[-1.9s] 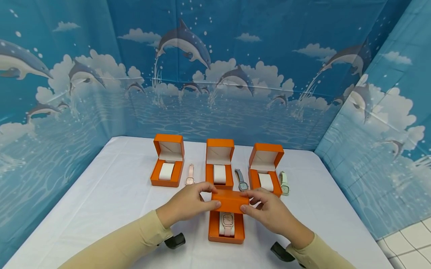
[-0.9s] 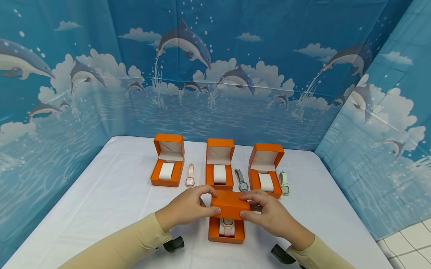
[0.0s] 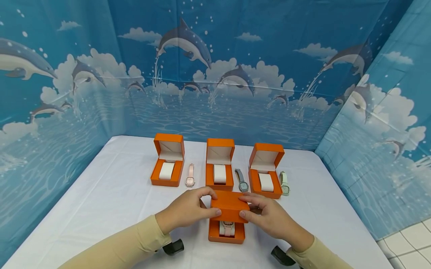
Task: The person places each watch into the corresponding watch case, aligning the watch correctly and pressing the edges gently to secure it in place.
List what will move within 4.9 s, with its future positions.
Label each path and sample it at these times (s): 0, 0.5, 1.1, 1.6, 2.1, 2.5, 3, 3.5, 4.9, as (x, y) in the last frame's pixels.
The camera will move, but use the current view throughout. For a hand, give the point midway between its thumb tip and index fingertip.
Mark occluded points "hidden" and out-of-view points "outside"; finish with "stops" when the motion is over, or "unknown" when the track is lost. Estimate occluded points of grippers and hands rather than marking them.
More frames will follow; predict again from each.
left hand: (226, 206) (226, 210) (226, 213) (225, 217) (227, 217) (227, 217) (227, 217) (226, 217) (177, 172)
right hand: (245, 205) (245, 209) (244, 211) (243, 216) (243, 220) (243, 220) (243, 220) (243, 221) (237, 175)

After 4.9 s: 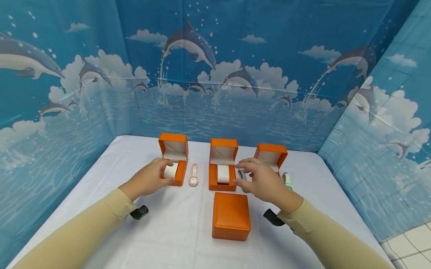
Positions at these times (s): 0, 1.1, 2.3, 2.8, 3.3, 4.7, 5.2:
left hand: (181, 172) (179, 161) (179, 167) (178, 168) (179, 168) (179, 168) (179, 164)
right hand: (240, 175) (198, 153) (200, 179) (200, 180) (199, 181) (199, 178) (200, 176)

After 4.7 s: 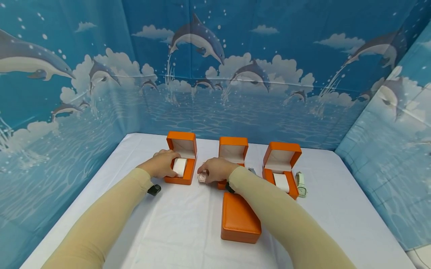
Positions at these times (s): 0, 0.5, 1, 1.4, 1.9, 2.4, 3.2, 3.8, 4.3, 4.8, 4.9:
pink watch: (202, 177) (203, 175) (206, 172) (209, 170) (211, 169) (211, 168) (211, 165) (213, 163) (219, 162) stops
white watch cushion: (179, 167) (179, 164) (181, 160) (186, 159) (195, 158) (200, 159) (202, 158) (203, 158) (206, 159) stops
left hand: (187, 167) (187, 163) (189, 160) (193, 158) (202, 158) (206, 158) (209, 158) (210, 158) (213, 158) stops
right hand: (207, 178) (208, 175) (210, 172) (213, 171) (216, 170) (216, 170) (216, 166) (218, 164) (220, 163) (223, 160) (223, 161)

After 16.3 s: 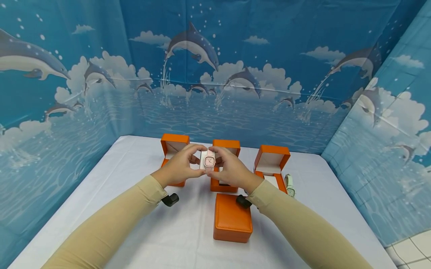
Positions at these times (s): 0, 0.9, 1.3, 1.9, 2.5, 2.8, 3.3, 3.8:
pink watch: (209, 162) (208, 160) (204, 158) (192, 159) (180, 160) (176, 162) (174, 163) (174, 166)
white watch cushion: (207, 161) (206, 159) (202, 158) (190, 159) (178, 161) (174, 163) (172, 165) (172, 167)
left hand: (214, 161) (213, 159) (209, 157) (197, 157) (184, 159) (181, 161) (179, 163) (179, 164)
right hand: (214, 160) (216, 158) (213, 158) (200, 160) (189, 162) (185, 166) (183, 169) (184, 173)

